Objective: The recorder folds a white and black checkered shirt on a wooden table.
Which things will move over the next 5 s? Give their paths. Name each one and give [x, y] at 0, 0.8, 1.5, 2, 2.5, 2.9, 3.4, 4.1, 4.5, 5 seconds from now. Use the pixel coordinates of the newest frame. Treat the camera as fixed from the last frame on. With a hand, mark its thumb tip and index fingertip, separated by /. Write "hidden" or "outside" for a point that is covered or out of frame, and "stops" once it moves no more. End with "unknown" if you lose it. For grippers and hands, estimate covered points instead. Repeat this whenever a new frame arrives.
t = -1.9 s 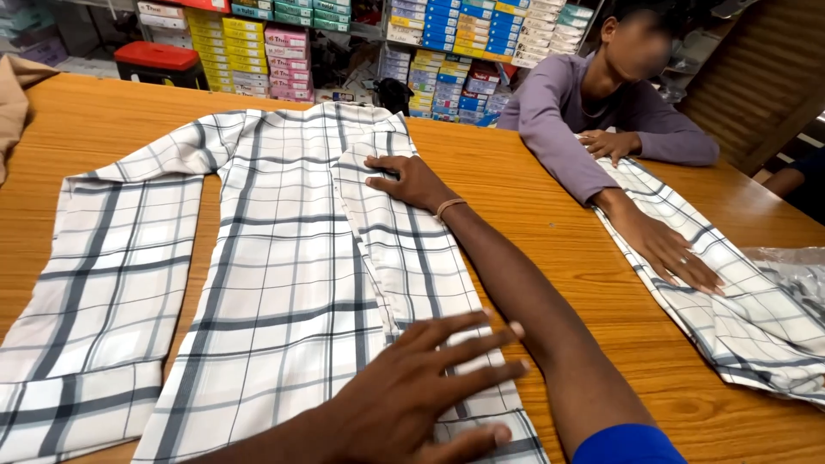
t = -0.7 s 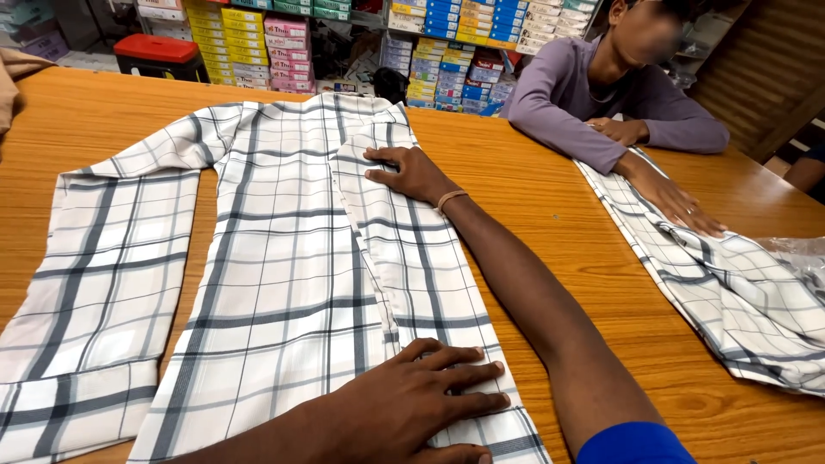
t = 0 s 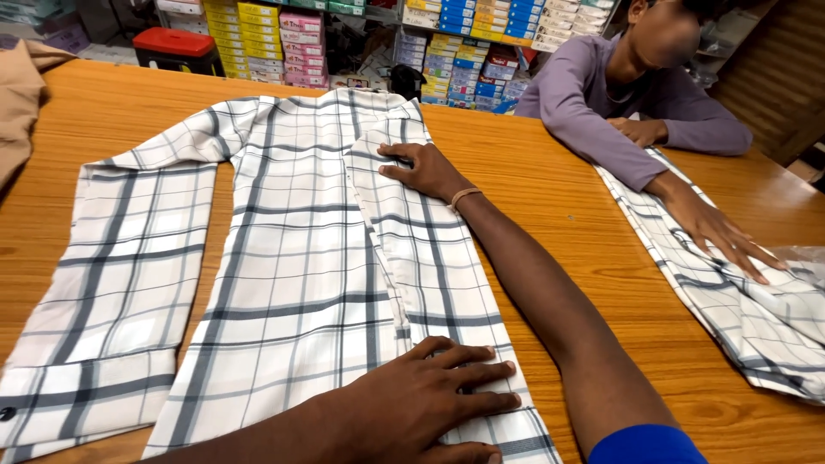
white and black checkered shirt: [335, 268] [337, 271] [339, 263] [332, 259] [337, 260] [332, 265] [324, 261] [328, 251] [332, 247] [333, 244]
left hand: [494, 450]/[516, 402] [492, 452]/[516, 403] [479, 430]/[516, 406] [464, 415]/[493, 399] [471, 405]/[504, 387] [481, 453]/[518, 415] [469, 425]/[508, 405] [479, 435]/[517, 410] [480, 463]/[513, 420] outside/[513, 422]

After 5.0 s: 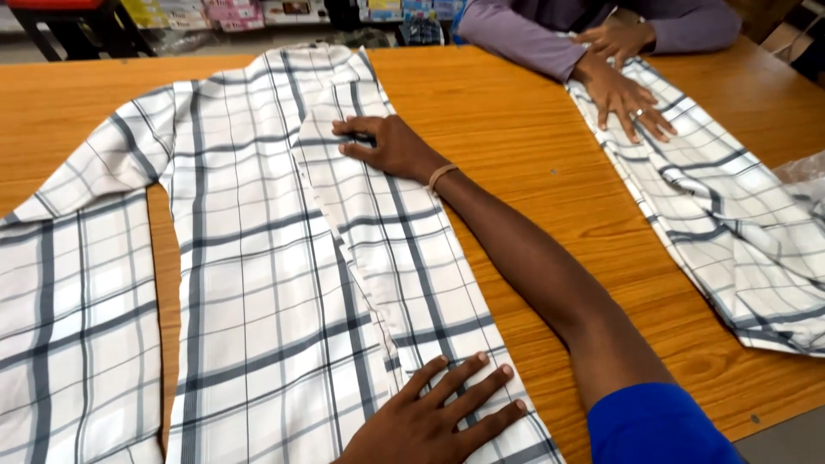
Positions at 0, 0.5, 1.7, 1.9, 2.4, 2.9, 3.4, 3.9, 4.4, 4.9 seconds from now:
white and black checkered shirt: [294, 245] [293, 250] [299, 267] [299, 265] [289, 275] [289, 265] [292, 277] [294, 271] [299, 261] [294, 262]
left hand: [493, 457]/[521, 404] [495, 460]/[524, 403] [494, 452]/[531, 407] outside/[531, 406] outside/[529, 409] outside/[524, 408] outside/[525, 405] outside/[529, 401] outside/[533, 403] outside/[531, 404]
right hand: [339, 149]/[335, 131] [338, 144]/[331, 125] [306, 153]/[306, 116] [307, 156]/[305, 114] [359, 335]/[338, 269] [327, 213]/[330, 156] [330, 213]/[329, 165] [344, 255]/[336, 196] [311, 153]/[318, 110] [309, 152]/[317, 110]

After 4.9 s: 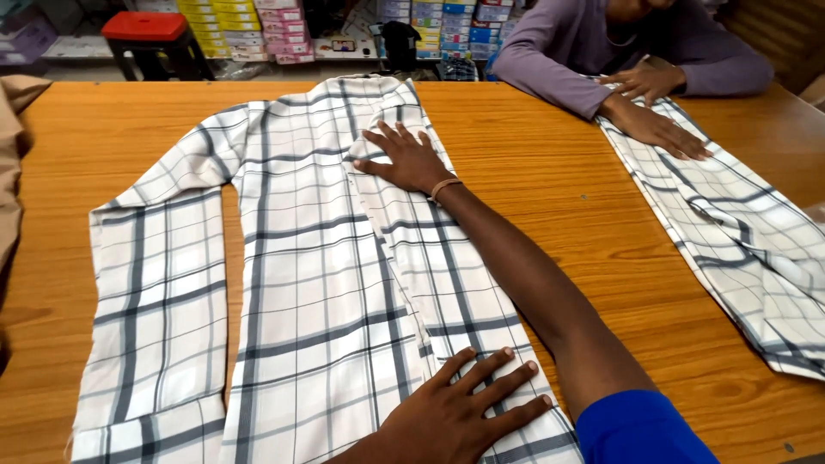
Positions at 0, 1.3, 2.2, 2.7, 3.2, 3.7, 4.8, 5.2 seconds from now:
left hand: [519, 461]/[547, 403] [521, 457]/[548, 417] [526, 451]/[545, 420] [521, 454]/[548, 412] [529, 440]/[526, 417] [519, 446]/[536, 431] [519, 459]/[536, 441] [520, 458]/[544, 446]

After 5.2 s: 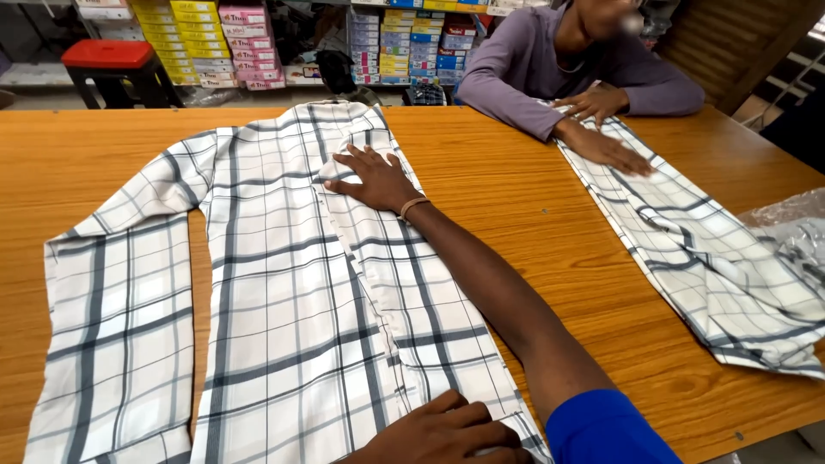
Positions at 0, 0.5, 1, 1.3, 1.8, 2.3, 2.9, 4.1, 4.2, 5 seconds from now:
left hand: outside/[520, 453] outside/[528, 450] outside/[514, 452] [504, 462]/[524, 444] outside/[530, 435] [494, 462]/[509, 439] outside/[527, 441] outside/[524, 440] outside/[529, 435] outside/[538, 435]

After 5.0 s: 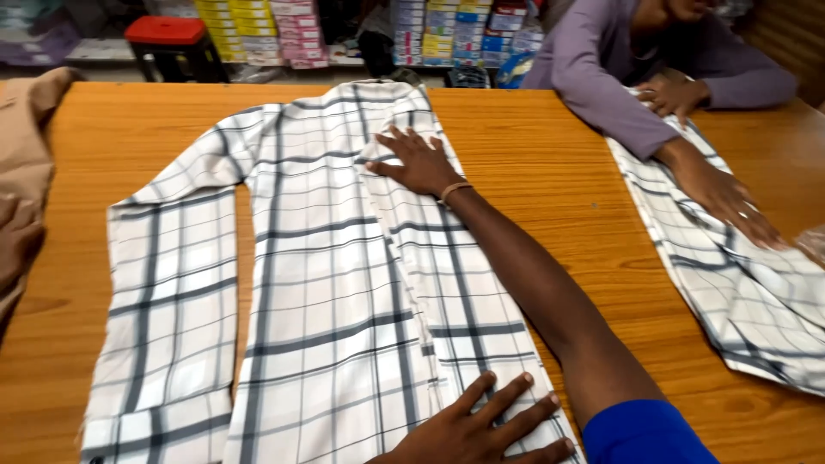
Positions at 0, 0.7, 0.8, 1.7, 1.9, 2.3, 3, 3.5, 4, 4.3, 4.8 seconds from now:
right hand: [367, 169]/[375, 136] [364, 171]/[372, 139] [365, 172]/[372, 139] [366, 170]/[374, 138] [367, 170]/[374, 139] [366, 170]/[375, 139] [365, 171]/[373, 138] [366, 170]/[373, 138] [376, 178]/[385, 140] [415, 291]/[417, 241] [387, 214]/[398, 167]

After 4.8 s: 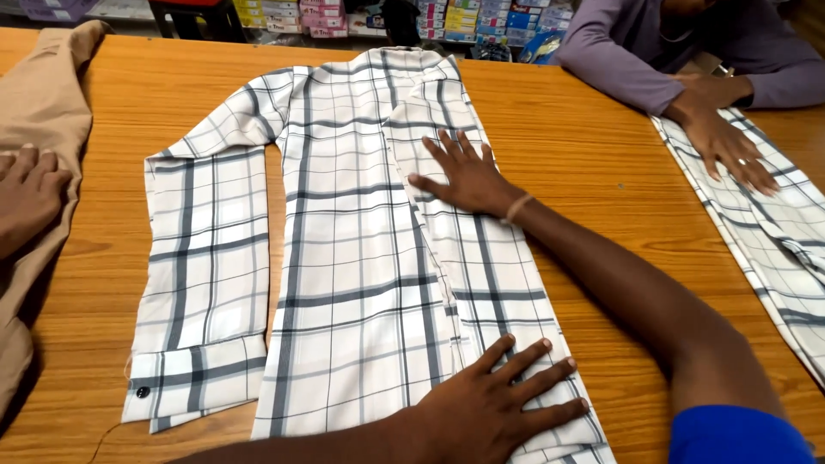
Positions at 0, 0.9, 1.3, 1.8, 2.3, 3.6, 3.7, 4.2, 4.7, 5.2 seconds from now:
white and black checkered shirt: [374, 226] [376, 228] [378, 223] [378, 218] [378, 219] [388, 227] [394, 225] [381, 232] stops
left hand: outside/[586, 405] outside/[583, 407] outside/[586, 408] [558, 460]/[578, 407] [556, 463]/[580, 401] outside/[589, 393] outside/[596, 394] [563, 462]/[591, 408] [549, 458]/[584, 410] [546, 438]/[585, 406]
right hand: [414, 185]/[425, 139] [380, 139]/[397, 104] [384, 131]/[400, 104] [394, 107]/[412, 80] [396, 107]/[406, 73] [404, 161]/[414, 124] [404, 150]/[417, 110] [394, 121]/[412, 89] [393, 106]/[408, 80] [391, 110]/[405, 84]

